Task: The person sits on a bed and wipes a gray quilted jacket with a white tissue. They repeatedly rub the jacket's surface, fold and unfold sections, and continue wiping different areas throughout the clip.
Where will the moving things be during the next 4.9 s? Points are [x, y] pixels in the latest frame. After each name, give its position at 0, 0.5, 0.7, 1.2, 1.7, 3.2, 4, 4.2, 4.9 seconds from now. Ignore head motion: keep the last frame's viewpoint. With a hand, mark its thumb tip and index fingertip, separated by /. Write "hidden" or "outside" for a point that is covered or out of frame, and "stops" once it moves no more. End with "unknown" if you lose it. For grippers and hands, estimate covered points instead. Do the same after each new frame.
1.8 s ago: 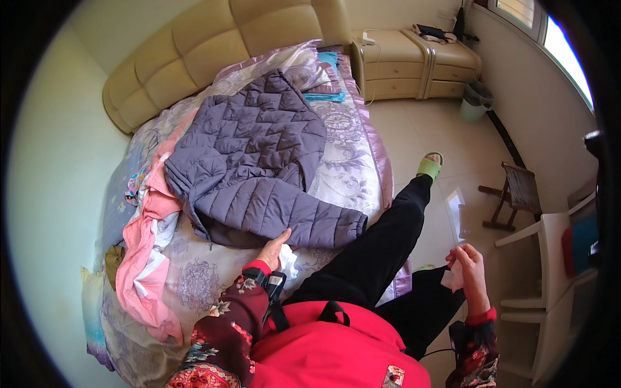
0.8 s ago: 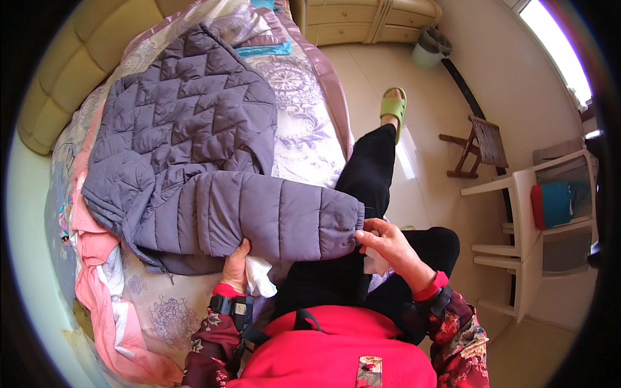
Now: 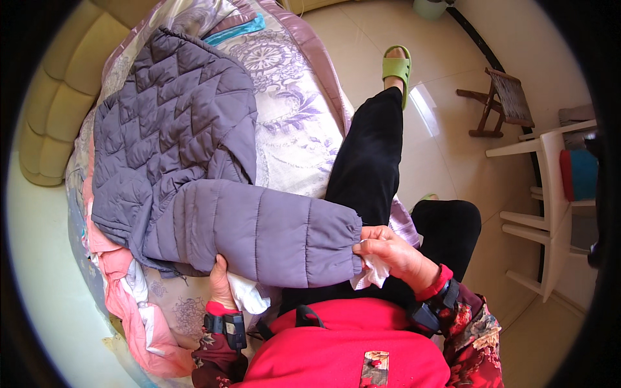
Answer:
white tissue: [370, 273] [405, 208] [319, 197] [423, 200] [421, 213] [366, 218] [364, 211] [362, 208] [370, 240]
crumpled white tissue: [248, 294] [275, 290] [275, 292] [278, 291] [191, 301] [185, 309] stops
left hand: [218, 255]/[238, 240] [266, 249]/[277, 246] [268, 251]/[281, 245] [272, 252]/[289, 255] [192, 286]/[175, 275] [332, 238]/[349, 226] [335, 228]/[338, 220] [324, 211]/[332, 205] [308, 230]/[320, 237]
right hand: [357, 247]/[347, 248] [400, 196]/[403, 174] [308, 257]/[295, 220] [428, 191]/[425, 183] [447, 198]/[409, 188] [459, 197]/[436, 166] [397, 193]/[387, 195] [384, 199]/[380, 193] [405, 217]/[404, 226]

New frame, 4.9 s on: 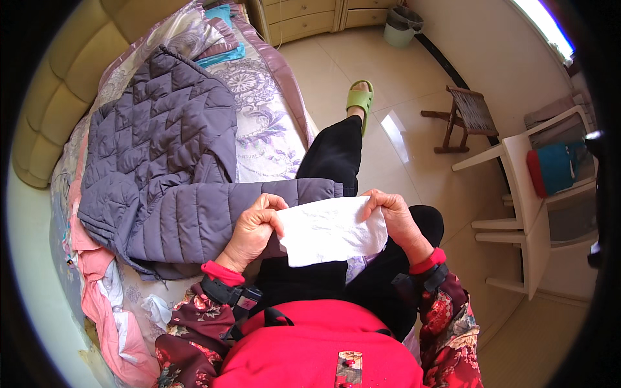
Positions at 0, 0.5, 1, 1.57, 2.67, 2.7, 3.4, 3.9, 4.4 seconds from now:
gray quilted jacket: [165, 167] [165, 167] [165, 167] [165, 167] [165, 167] [165, 167] [165, 167] [165, 167] [148, 162]
white tissue: [332, 231] [337, 226] [334, 234] [344, 229] [374, 247] [375, 246] [378, 253] [389, 250] [410, 239]
left hand: [276, 224]/[285, 228] [299, 220]/[298, 207] [322, 247]/[332, 229] [325, 231]/[339, 213] [317, 246]/[320, 233] [318, 246]/[321, 234] [318, 242]/[319, 233] [298, 242]/[306, 202] [189, 190]/[188, 189]
right hand: [363, 211]/[363, 218] [399, 181]/[366, 180] [354, 222]/[351, 208] [360, 224]/[352, 220] [390, 240]/[384, 234] [389, 241]/[384, 235] [393, 247]/[387, 241] [404, 244]/[399, 238] [426, 236]/[421, 230]

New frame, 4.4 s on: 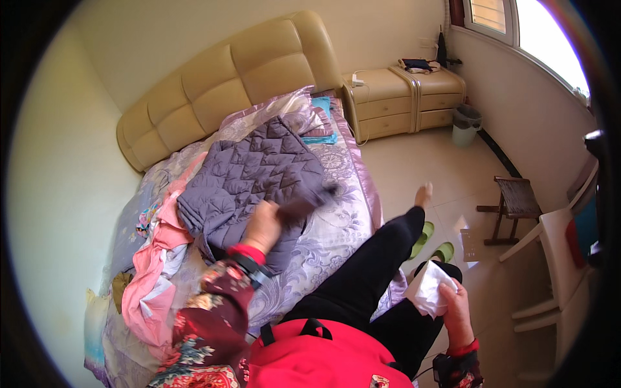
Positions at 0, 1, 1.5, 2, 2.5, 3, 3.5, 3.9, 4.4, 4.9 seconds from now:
gray quilted jacket: [250, 194] [255, 198] [253, 175] [279, 210] [273, 219] [276, 208] [279, 224] stops
white tissue: [429, 288] [412, 279] [400, 252] [382, 264] [347, 244] [366, 235] [360, 266] [351, 269] [365, 252] [290, 260]
left hand: [278, 212]/[277, 213] [301, 248]/[294, 246] [223, 178]/[243, 166] [291, 272]/[314, 285] [247, 278]/[269, 285] [214, 236]/[224, 232] [197, 259]/[216, 252] [238, 261]/[259, 260] [235, 261]/[258, 259] [266, 274]/[281, 271]
right hand: [442, 286]/[439, 282] [424, 275]/[422, 271] [411, 247]/[408, 245] [392, 255]/[387, 256] [348, 234]/[344, 232] [366, 226]/[362, 226] [359, 255]/[358, 253] [350, 259]/[345, 258] [369, 243]/[370, 242] [289, 286]/[273, 266]

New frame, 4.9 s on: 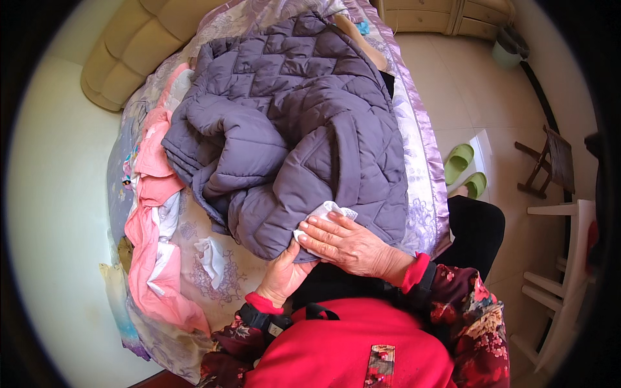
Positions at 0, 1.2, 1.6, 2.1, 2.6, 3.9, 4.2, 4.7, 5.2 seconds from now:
gray quilted jacket: [291, 138] [298, 140] [291, 138] [288, 134] [285, 137] [279, 142] [278, 143] [276, 139] [274, 137]
white tissue: [325, 219] [349, 227] [394, 205] [321, 183] [305, 204] [333, 130] [308, 220] [306, 235] [316, 169]
left hand: [291, 239]/[308, 225] [265, 238]/[287, 225] [223, 234]/[247, 215] [299, 252]/[307, 237] [301, 267]/[310, 253] [258, 257]/[257, 241] [255, 253]/[261, 242] [278, 266]/[291, 247] [244, 236]/[250, 220]
right hand: [326, 257]/[301, 234] [359, 252]/[337, 237] [407, 222]/[396, 208] [328, 219]/[306, 191] [318, 233]/[297, 219] [338, 163]/[324, 136] [326, 241]/[304, 227] [326, 265]/[302, 244] [329, 202]/[317, 173]

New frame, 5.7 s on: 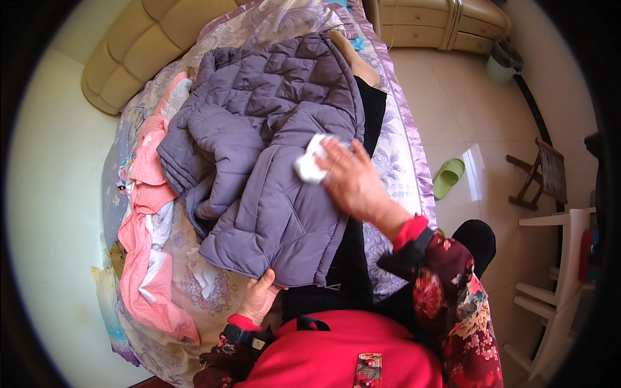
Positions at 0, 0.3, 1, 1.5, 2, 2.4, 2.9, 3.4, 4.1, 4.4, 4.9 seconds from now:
gray quilted jacket: [264, 153] [269, 155] [259, 153] [260, 158] [258, 160] [261, 159] [264, 162] [263, 159] [279, 158] stops
white tissue: [315, 159] [302, 260] [298, 183] [304, 216] [306, 215] [300, 249] [295, 249] [357, 138] [368, 177] [334, 159] [338, 138]
left hand: [270, 271]/[275, 259] [288, 281]/[293, 262] [283, 272]/[288, 255] [283, 268]/[296, 265] [287, 274]/[299, 274] [294, 277]/[304, 275] [292, 290]/[299, 297] [295, 299]/[298, 305] [282, 314]/[303, 299] [316, 240]/[316, 206] [320, 245]/[330, 228]
right hand: [329, 181]/[320, 157] [322, 284]/[298, 263] [309, 217]/[293, 188] [329, 230]/[306, 211] [331, 225]/[310, 207] [323, 265]/[303, 245] [317, 260]/[299, 240] [364, 157]/[360, 143] [395, 172]/[372, 167] [345, 188]/[339, 162] [342, 158]/[338, 141]

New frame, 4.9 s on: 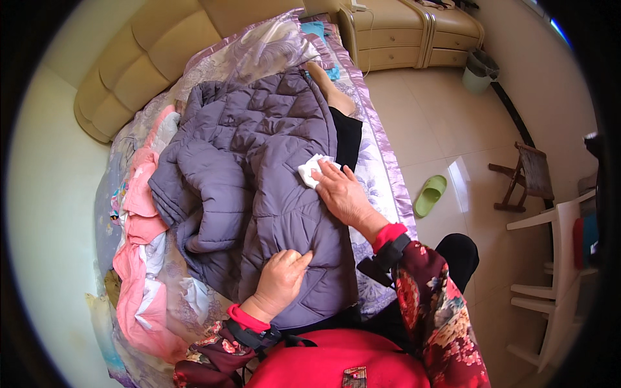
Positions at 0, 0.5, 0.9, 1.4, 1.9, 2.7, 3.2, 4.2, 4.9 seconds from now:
gray quilted jacket: [257, 194] [254, 198] [256, 197] [242, 197] [233, 207] [262, 195] [264, 198] stops
white tissue: [315, 170] [315, 180] [291, 242] [316, 202] [340, 197] [344, 184] [348, 201] [351, 238] [365, 295]
left hand: [303, 271]/[311, 255] [328, 289]/[337, 274] [328, 293]/[336, 284] [335, 293]/[341, 273] [337, 297]/[342, 273] [319, 255]/[304, 214] [306, 215]/[301, 193] [324, 146]/[325, 147] [294, 125]/[294, 121]
right hand: [320, 188]/[315, 172] [323, 200]/[316, 184] [304, 266]/[289, 245] [323, 223]/[318, 203] [340, 215]/[337, 203] [340, 170]/[334, 175] [342, 187]/[337, 192] [346, 229]/[337, 237] [356, 289]/[354, 296]

